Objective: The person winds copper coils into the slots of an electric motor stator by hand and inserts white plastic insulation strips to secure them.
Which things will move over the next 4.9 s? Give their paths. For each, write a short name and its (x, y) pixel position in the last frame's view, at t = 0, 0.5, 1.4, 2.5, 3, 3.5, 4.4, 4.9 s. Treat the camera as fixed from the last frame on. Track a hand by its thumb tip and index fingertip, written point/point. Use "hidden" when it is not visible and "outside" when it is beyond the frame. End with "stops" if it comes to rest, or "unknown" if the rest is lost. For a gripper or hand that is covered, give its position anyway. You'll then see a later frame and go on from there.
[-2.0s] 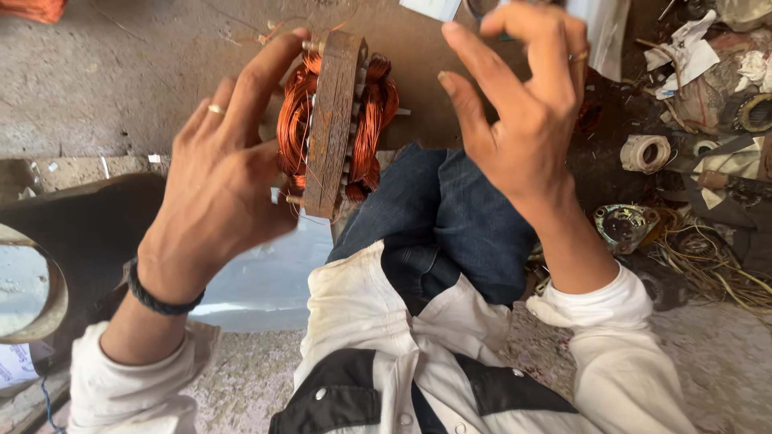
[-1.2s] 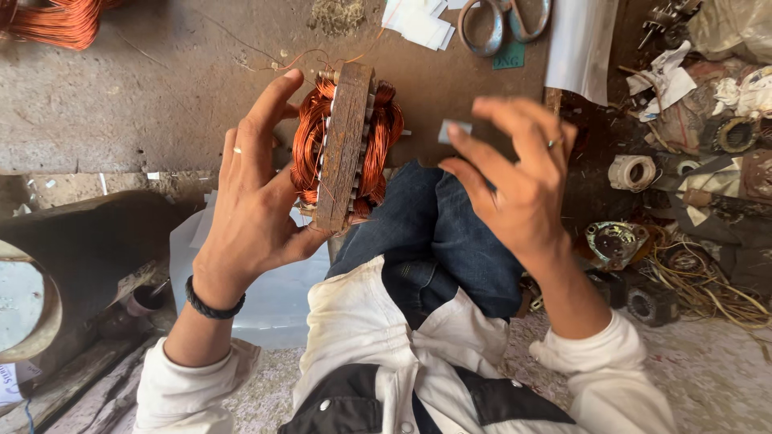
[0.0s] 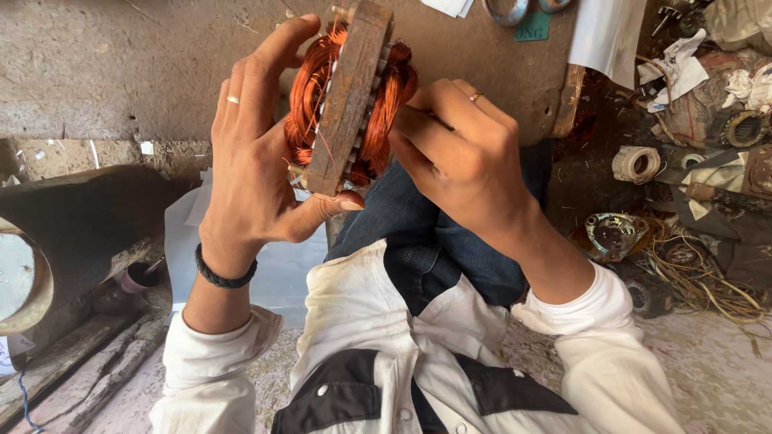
motor stator with copper windings: (350, 99) (355, 98) (348, 114) (316, 78) (330, 56) (351, 49) (386, 36) (382, 40)
left hand: (367, 201)/(347, 91) (373, 200)/(349, 90) (367, 201)/(334, 90) (259, 138)/(242, 40) (307, 76)/outside unknown
right hand: (396, 124)/(400, 122) (401, 127)/(404, 125) (396, 132)/(402, 132) (366, 113)/(361, 103) (366, 105)/(365, 94) (393, 159)/(394, 105) (354, 193)/(369, 133) (375, 111)/(361, 111)

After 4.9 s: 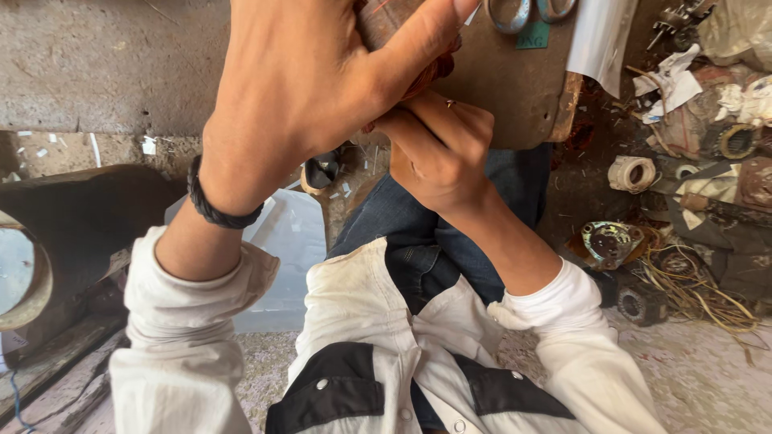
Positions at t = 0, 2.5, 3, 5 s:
motor stator with copper windings: (404, 39) (424, 57) (411, 107) (389, 118)
left hand: (438, 18)/(412, 11) (439, 81)/outside (467, 159)/(431, 10) (370, 229)/(309, 136)
right hand: (388, 109)/(375, 109) (527, 235)/(534, 223) (418, 212)/(447, 159) (517, 132)/(518, 113)

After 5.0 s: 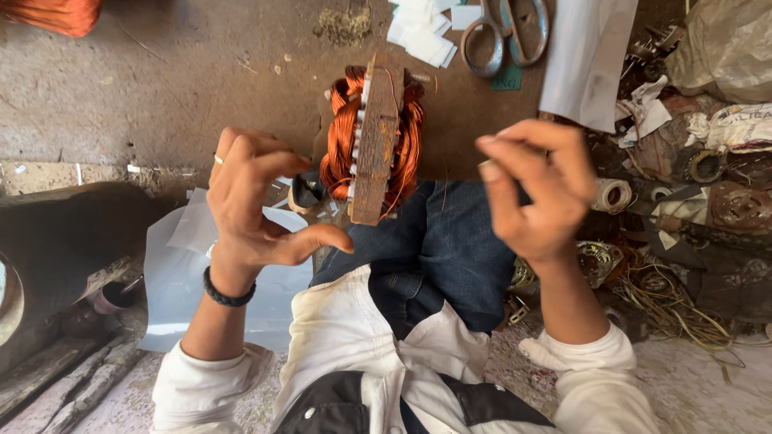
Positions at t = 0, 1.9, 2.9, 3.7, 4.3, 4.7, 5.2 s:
left hand: (357, 247)/(298, 159) (357, 196)/(341, 131) (361, 194)/(334, 134) (358, 195)/(334, 141) (362, 204)/(332, 142) (362, 207)/(347, 137) (338, 212)/(326, 144)

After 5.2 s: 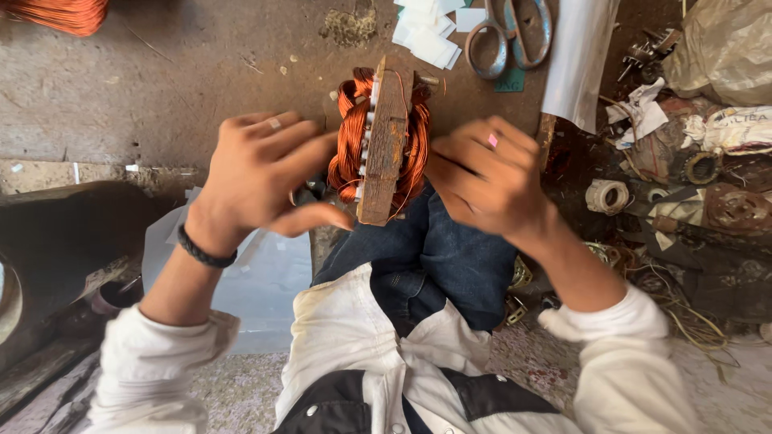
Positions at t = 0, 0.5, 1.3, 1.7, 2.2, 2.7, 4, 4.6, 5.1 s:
motor stator with copper windings: (384, 142) (388, 139) (392, 137) (386, 134) (390, 131) (390, 131) (379, 130) (369, 129) (381, 139)
left hand: (350, 210)/(338, 144) (350, 148)/(351, 115) (373, 136)/(368, 121) (386, 115)/(368, 116) (391, 149)/(420, 108) (396, 157)/(423, 113) (371, 127)/(369, 111) (368, 135)/(370, 92) (348, 130)/(362, 119)
right hand: (441, 165)/(442, 169) (430, 148)/(429, 134) (449, 146)/(451, 135) (432, 155)/(417, 158) (437, 151)/(422, 147) (435, 150)/(421, 148) (431, 134)/(432, 132) (429, 137)/(426, 133) (427, 137)/(439, 159)

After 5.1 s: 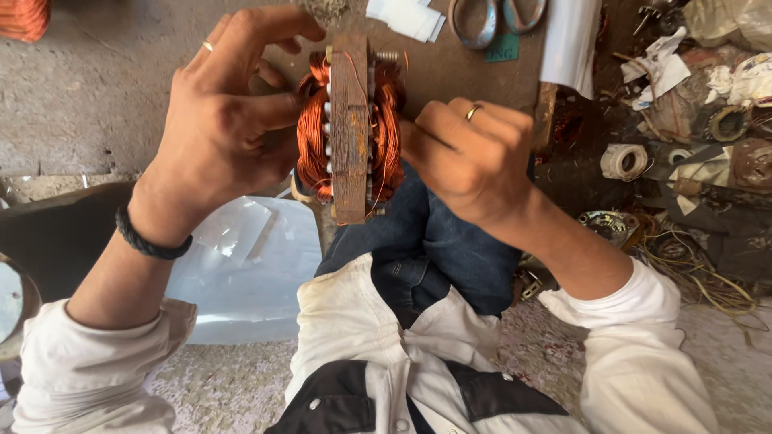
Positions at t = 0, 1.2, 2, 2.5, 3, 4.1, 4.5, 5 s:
motor stator with copper windings: (350, 128) (357, 128) (353, 121) (361, 130) (362, 127) (366, 123) (367, 120) (358, 119)
left hand: (312, 122)/(323, 108) (316, 127)/(329, 114) (308, 136)/(317, 124) (310, 148)/(318, 124) (314, 148)/(320, 124) (322, 130)/(324, 114) (318, 125)/(320, 115) (326, 126)/(336, 101)

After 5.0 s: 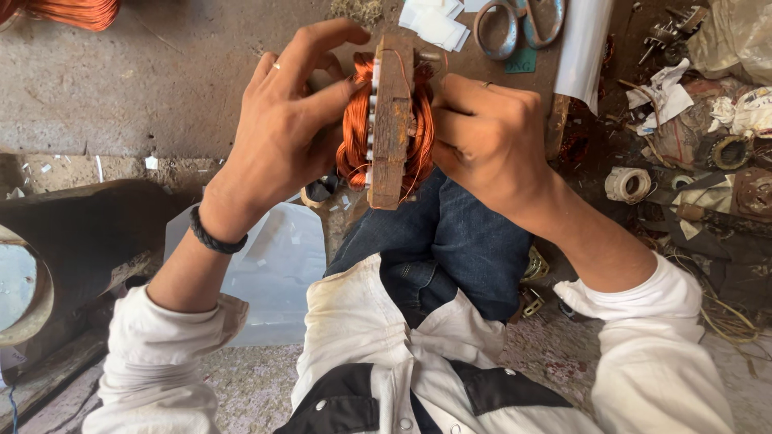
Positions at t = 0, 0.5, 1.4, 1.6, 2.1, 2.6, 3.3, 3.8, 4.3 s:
motor stator with copper windings: (388, 121) (387, 123) (378, 138) (371, 127) (385, 141) (371, 128) (371, 120) (405, 129) (366, 116)
left hand: (357, 125)/(372, 101) (337, 120)/(335, 128) (335, 134)/(328, 135) (341, 139)/(325, 137) (338, 129)/(343, 121) (328, 176)/(334, 143) (332, 167)/(327, 121) (336, 110)/(363, 96) (334, 119)/(344, 99)
right hand: (423, 122)/(440, 133) (432, 119)/(443, 133) (428, 132)/(437, 136) (417, 130)/(416, 124) (432, 127)/(450, 149) (423, 137)/(420, 118) (407, 126)/(410, 118) (408, 139)/(440, 139) (415, 132)/(418, 118)

